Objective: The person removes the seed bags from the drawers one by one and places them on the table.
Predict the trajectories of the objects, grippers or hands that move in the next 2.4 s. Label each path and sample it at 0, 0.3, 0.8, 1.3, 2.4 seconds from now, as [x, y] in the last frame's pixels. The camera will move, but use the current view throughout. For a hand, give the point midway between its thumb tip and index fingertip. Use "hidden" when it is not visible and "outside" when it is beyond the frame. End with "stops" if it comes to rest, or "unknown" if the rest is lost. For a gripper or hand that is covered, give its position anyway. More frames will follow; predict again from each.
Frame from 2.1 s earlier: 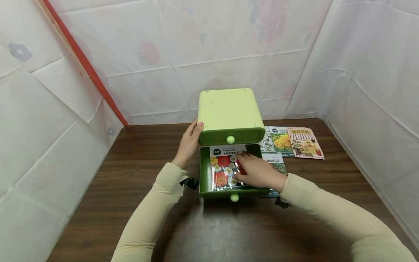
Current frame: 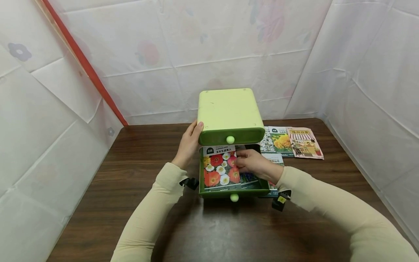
red and white poppy seed packet: [221, 168] [221, 168] [224, 166] [233, 166] [267, 176]
right hand: [230, 157] [227, 163] [230, 159] [240, 160] [273, 167]

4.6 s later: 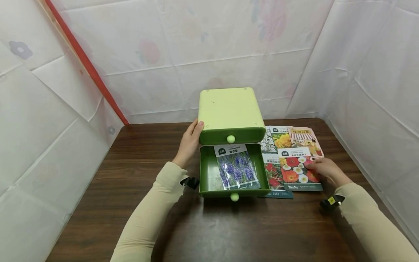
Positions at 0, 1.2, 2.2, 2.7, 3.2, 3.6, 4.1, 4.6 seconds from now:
right hand: [303, 169] [305, 171] [290, 146] [259, 149] [238, 155] [231, 155] stops

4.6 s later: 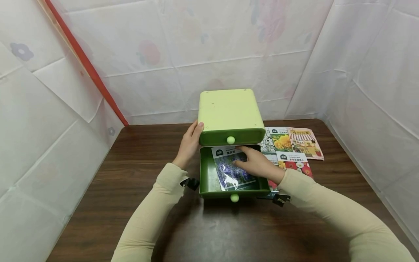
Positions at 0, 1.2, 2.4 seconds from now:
purple lavender seed packet: [233, 168] [221, 169] [230, 166]

